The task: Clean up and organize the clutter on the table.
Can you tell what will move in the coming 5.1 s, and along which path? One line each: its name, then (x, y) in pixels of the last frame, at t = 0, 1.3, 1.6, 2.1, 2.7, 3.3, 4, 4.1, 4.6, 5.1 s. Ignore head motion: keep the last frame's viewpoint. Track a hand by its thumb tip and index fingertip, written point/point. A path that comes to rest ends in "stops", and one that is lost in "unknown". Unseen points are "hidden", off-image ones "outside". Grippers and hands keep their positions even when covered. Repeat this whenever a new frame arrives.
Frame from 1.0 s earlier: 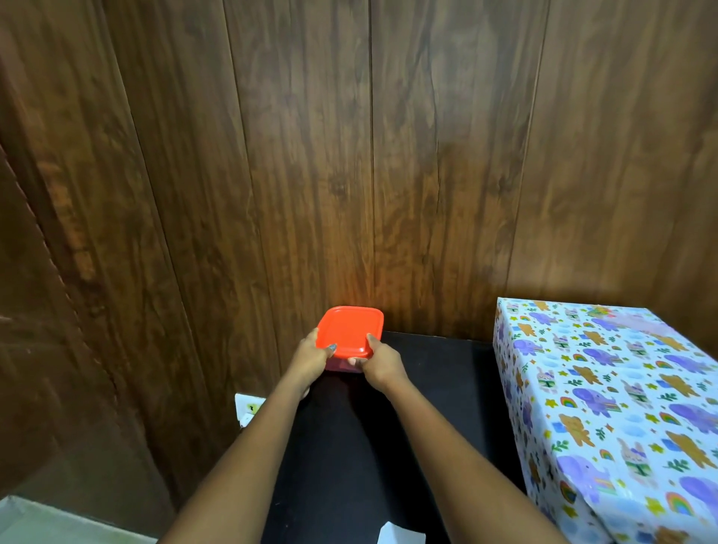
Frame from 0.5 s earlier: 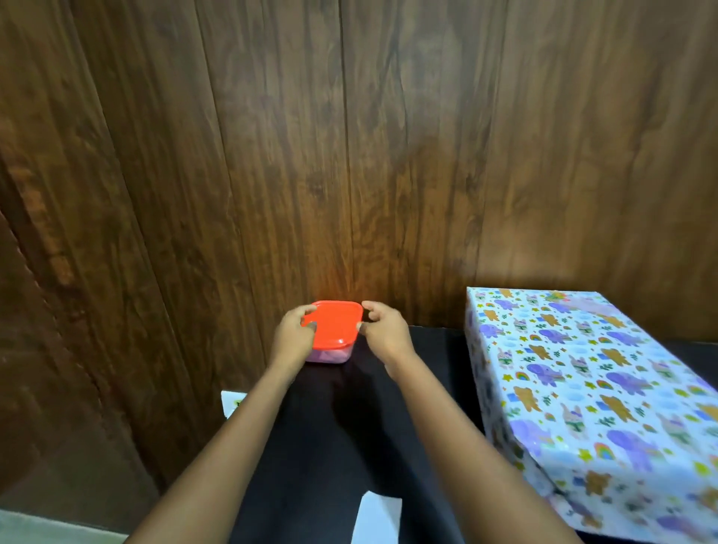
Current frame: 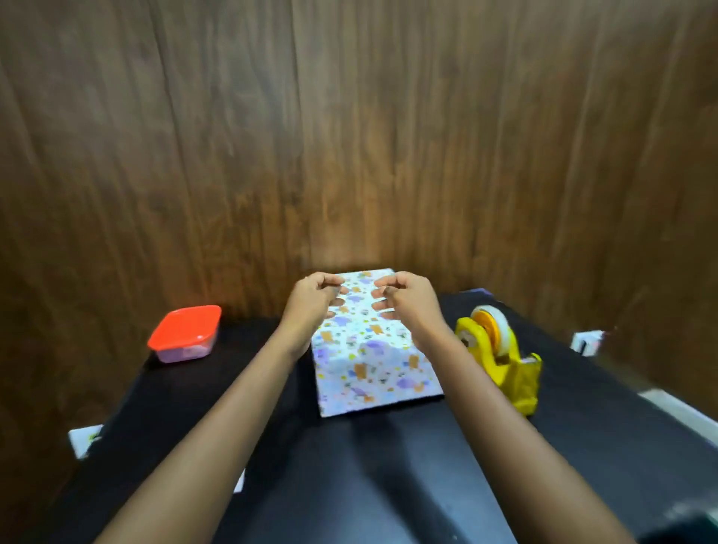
yellow tape dispenser: (499, 359) (590, 363) (586, 359) (589, 355) (577, 358) stops
gift-wrapped box: (368, 342) (368, 342) (368, 342) (368, 342) (366, 324) stops
white paper slip: (240, 482) (240, 482) (240, 482) (240, 482) (240, 482) (240, 482) (230, 459) (228, 459) (278, 361) (334, 275)
left hand: (335, 287)/(346, 281) (517, 363)/(518, 355) (506, 364)/(509, 356) (479, 355)/(485, 349) (370, 375)/(350, 329) (314, 368)/(310, 338) (222, 477)/(208, 431) (224, 475)/(208, 429) (267, 369)/(269, 368) (325, 269)/(334, 266)
right hand: (387, 292)/(374, 289) (603, 384)/(625, 378) (601, 378)/(626, 372) (596, 388)/(632, 378) (409, 360)/(428, 333) (429, 373)/(426, 361) (230, 450)/(242, 423) (228, 455)/(237, 438) (290, 358)/(291, 356) (353, 268)/(332, 260)

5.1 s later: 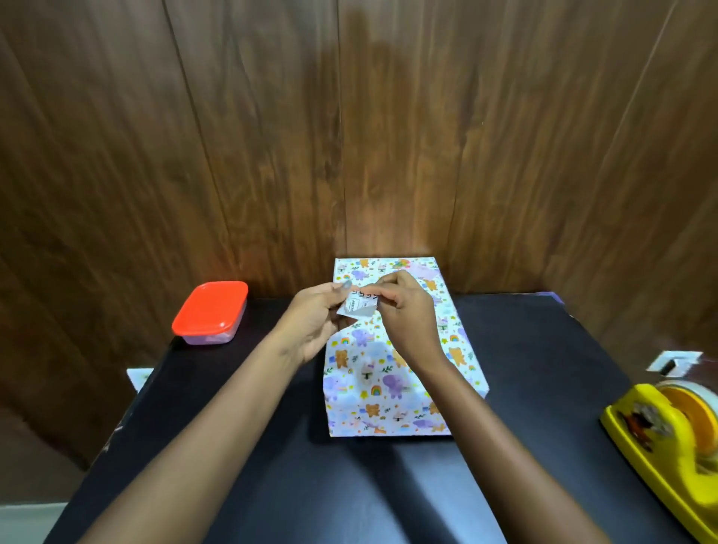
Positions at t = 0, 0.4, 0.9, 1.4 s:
white paper slip: (359, 304) (443, 279) (585, 333) outside
left hand: (350, 293)/(360, 294) (434, 265)/(442, 260) (569, 302)/(585, 309) outside
right hand: (384, 297)/(360, 283) (452, 259)/(449, 269) (602, 320)/(612, 324) outside

